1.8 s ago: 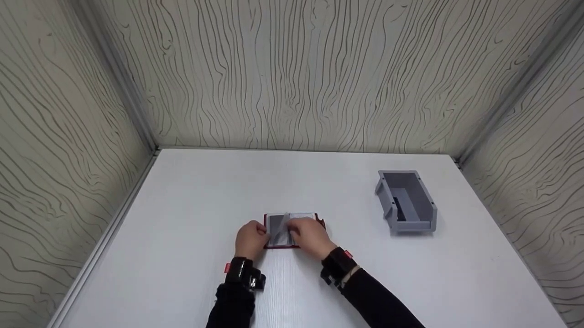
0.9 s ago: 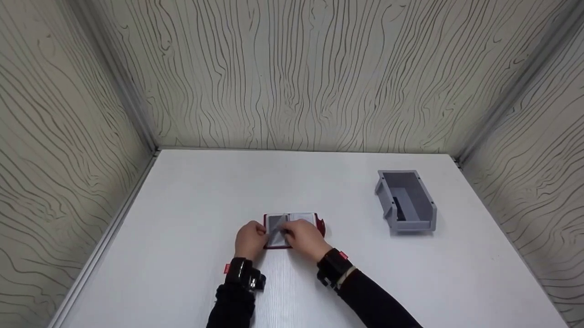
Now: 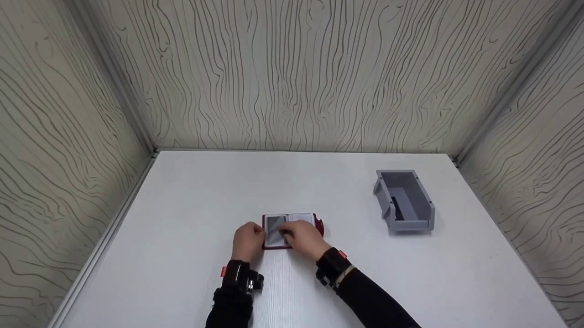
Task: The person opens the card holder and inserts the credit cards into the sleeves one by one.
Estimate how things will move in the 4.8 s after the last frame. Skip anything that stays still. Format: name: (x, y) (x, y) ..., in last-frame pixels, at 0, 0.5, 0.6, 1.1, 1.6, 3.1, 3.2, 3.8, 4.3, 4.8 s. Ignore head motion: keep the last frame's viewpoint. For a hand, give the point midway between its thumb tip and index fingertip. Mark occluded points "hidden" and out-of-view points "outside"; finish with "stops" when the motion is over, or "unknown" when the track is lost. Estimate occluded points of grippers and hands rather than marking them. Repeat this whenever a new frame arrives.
right hand: (288, 239) (289, 239) (289, 239) (289, 239) (289, 240) (310, 224) (315, 222) (348, 209) (378, 199) (398, 195)

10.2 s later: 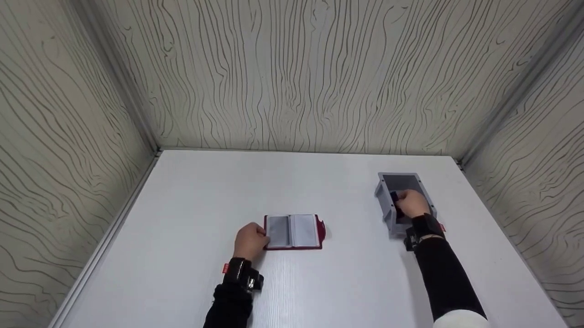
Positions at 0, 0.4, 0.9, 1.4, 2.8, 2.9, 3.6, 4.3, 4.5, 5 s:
black credit card: (397, 205) (400, 203) (404, 201) (407, 193) (355, 195) (352, 196) (330, 204) (312, 215) (310, 217) (305, 221)
right hand: (406, 207) (412, 206) (420, 204) (422, 197) (373, 200) (369, 201) (345, 208) (329, 218) (326, 220) (320, 224)

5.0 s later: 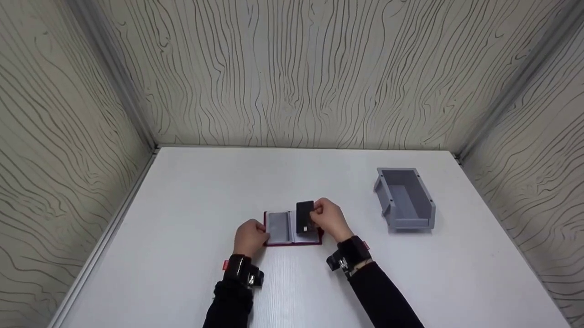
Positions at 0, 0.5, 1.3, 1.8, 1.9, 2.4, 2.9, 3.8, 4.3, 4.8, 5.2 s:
black credit card: (305, 217) (298, 223) (296, 224) (296, 225) (296, 225) (296, 225) (291, 227) (283, 226) stops
right hand: (320, 220) (312, 225) (312, 226) (311, 228) (311, 228) (312, 229) (307, 229) (299, 231) (296, 231) (296, 231) (304, 226)

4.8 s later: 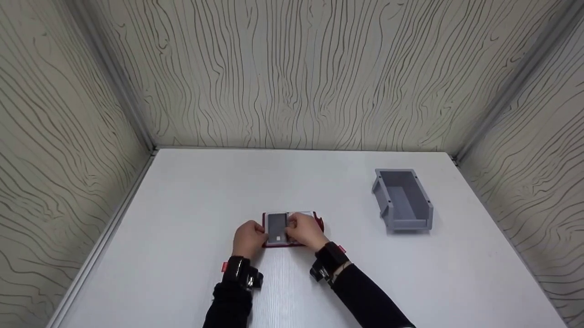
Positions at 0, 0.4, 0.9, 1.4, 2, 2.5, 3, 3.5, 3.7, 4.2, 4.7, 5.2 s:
right hand: (295, 232) (303, 227) (321, 220) (327, 227) (335, 230) stops

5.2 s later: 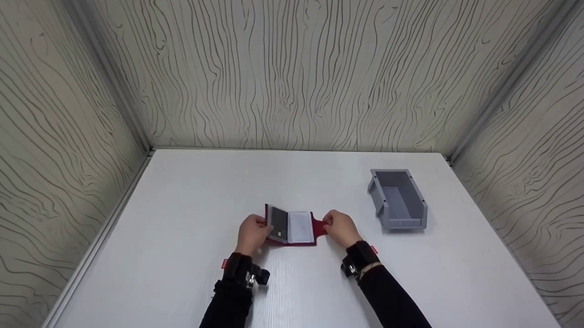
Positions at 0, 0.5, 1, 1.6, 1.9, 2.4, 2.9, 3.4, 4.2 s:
left hand: (275, 232) (286, 229) (297, 230) (313, 240) (310, 243) stops
right hand: (332, 232) (332, 231) (332, 231) (332, 232) (332, 231) (331, 231) (328, 232) (322, 230) (316, 235)

